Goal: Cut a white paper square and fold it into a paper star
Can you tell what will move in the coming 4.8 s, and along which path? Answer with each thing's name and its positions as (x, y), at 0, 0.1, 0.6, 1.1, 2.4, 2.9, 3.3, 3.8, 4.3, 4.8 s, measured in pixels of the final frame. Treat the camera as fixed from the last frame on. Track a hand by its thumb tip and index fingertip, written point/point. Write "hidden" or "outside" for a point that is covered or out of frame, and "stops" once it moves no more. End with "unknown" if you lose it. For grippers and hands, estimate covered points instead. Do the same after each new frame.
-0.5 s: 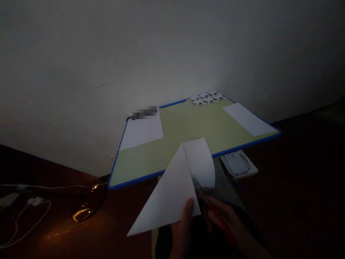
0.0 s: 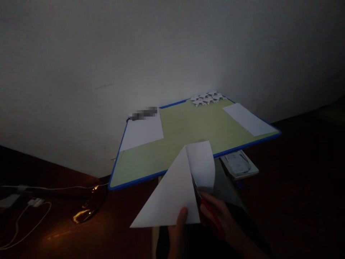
white paper folded into a triangle: (172, 196) (173, 196) (177, 196) (178, 200) (181, 205) stops
right hand: (198, 205)/(190, 202) (198, 205)/(191, 206) (203, 200)/(196, 200) (204, 203)/(197, 196) (202, 205)/(196, 198) (203, 205)/(197, 196) (201, 204)/(197, 197) (202, 206)/(198, 197) (201, 204)/(195, 197) (200, 209)/(195, 203)

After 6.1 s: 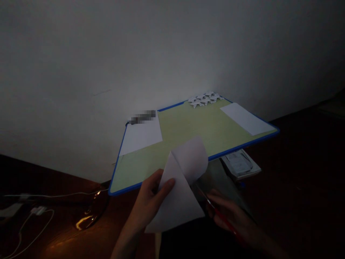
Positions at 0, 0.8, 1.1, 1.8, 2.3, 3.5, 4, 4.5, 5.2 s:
red-handled scissors: (213, 209) (206, 210) (205, 206) (204, 209) (204, 207) (202, 208) stops
white paper folded into a triangle: (176, 198) (180, 207) (181, 209) (181, 213) (182, 216) stops
left hand: (175, 179)/(175, 181) (180, 183)/(181, 182) (182, 185)/(183, 184) (184, 183)/(184, 187) (184, 184)/(186, 185) (185, 184)/(187, 183) (185, 184)/(188, 178) (185, 185)/(187, 177) (185, 185)/(188, 180)
right hand: (210, 215)/(199, 195) (203, 216)/(195, 198) (199, 210)/(192, 196) (198, 214)/(192, 199) (197, 210)/(190, 200) (193, 211)/(190, 215) (193, 210)/(194, 220) (192, 211)/(188, 215) (192, 212)/(188, 207)

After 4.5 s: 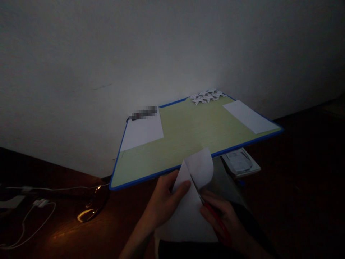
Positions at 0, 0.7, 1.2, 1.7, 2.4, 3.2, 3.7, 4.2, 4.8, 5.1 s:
red-handled scissors: (206, 206) (206, 207) (215, 209) (223, 211) (213, 214) (206, 204) (205, 202) (203, 203) stops
white paper folded into a triangle: (187, 214) (186, 216) (181, 198) (181, 201) (184, 208) (189, 215) (189, 213) (187, 219) (185, 218) (185, 213)
left hand: (190, 182)/(191, 174) (190, 182)/(191, 177) (181, 177)/(180, 185) (178, 174)/(172, 191) (184, 177)/(182, 188) (191, 182)/(185, 198) (191, 181)/(187, 198) (187, 183)/(183, 200) (186, 183)/(182, 201) (185, 184)/(186, 195)
right hand: (197, 208)/(192, 212) (196, 208)/(191, 204) (211, 217)/(204, 197) (214, 228)/(201, 195) (205, 222)/(194, 202) (198, 209)/(188, 202) (197, 206)/(187, 198) (199, 208)/(186, 200) (197, 208)/(184, 201) (192, 212)/(182, 203)

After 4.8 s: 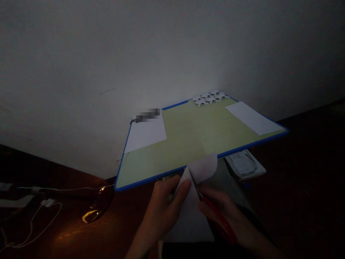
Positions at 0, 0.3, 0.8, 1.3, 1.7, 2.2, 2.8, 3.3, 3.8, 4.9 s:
red-handled scissors: (206, 201) (205, 203) (205, 203) (204, 203) (203, 204) (203, 205) (203, 204) (202, 204) stops
left hand: (189, 182)/(186, 200) (189, 183)/(190, 194) (187, 182)/(187, 196) (188, 181)/(187, 197) (188, 181)/(186, 197) (189, 182)/(188, 197) (188, 182)/(186, 197) (189, 182)/(187, 197) (188, 182)/(187, 197) (186, 178)/(185, 195)
right hand: (200, 206)/(187, 199) (195, 209)/(186, 202) (199, 207)/(185, 201) (196, 206)/(188, 207) (193, 207)/(183, 203) (197, 208)/(183, 205) (193, 204)/(186, 209) (193, 206)/(184, 210) (189, 208)/(190, 216) (187, 208)/(188, 216)

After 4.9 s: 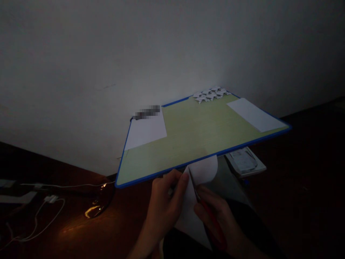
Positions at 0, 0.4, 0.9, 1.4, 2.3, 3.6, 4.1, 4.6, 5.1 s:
left hand: (186, 175)/(186, 192) (188, 176)/(186, 194) (188, 176)/(186, 193) (187, 175)/(187, 185) (186, 174)/(185, 189) (191, 178)/(190, 194) stops
right hand: (188, 205)/(189, 213) (189, 208)/(186, 213) (188, 208)/(184, 211) (188, 212)/(180, 198) (199, 226)/(186, 190) (199, 206)/(186, 182) (195, 204)/(185, 186) (191, 208)/(183, 190) (192, 207)/(182, 192)

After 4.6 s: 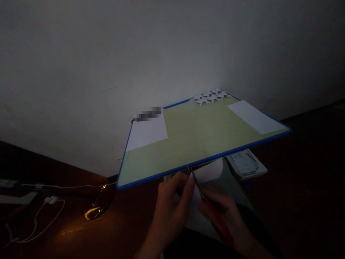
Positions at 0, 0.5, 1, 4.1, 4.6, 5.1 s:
red-handled scissors: (206, 201) (206, 201) (206, 200) (178, 122) stops
white paper folded into a triangle: (195, 214) (194, 215) (195, 216) (160, 155) stops
left hand: (194, 180)/(194, 196) (194, 179)/(194, 196) (194, 180)/(193, 197) (161, 125)/(162, 125) (161, 125)/(162, 124) (161, 122)/(158, 119)
right hand: (194, 209)/(186, 191) (195, 209)/(184, 193) (195, 208)/(186, 199) unknown

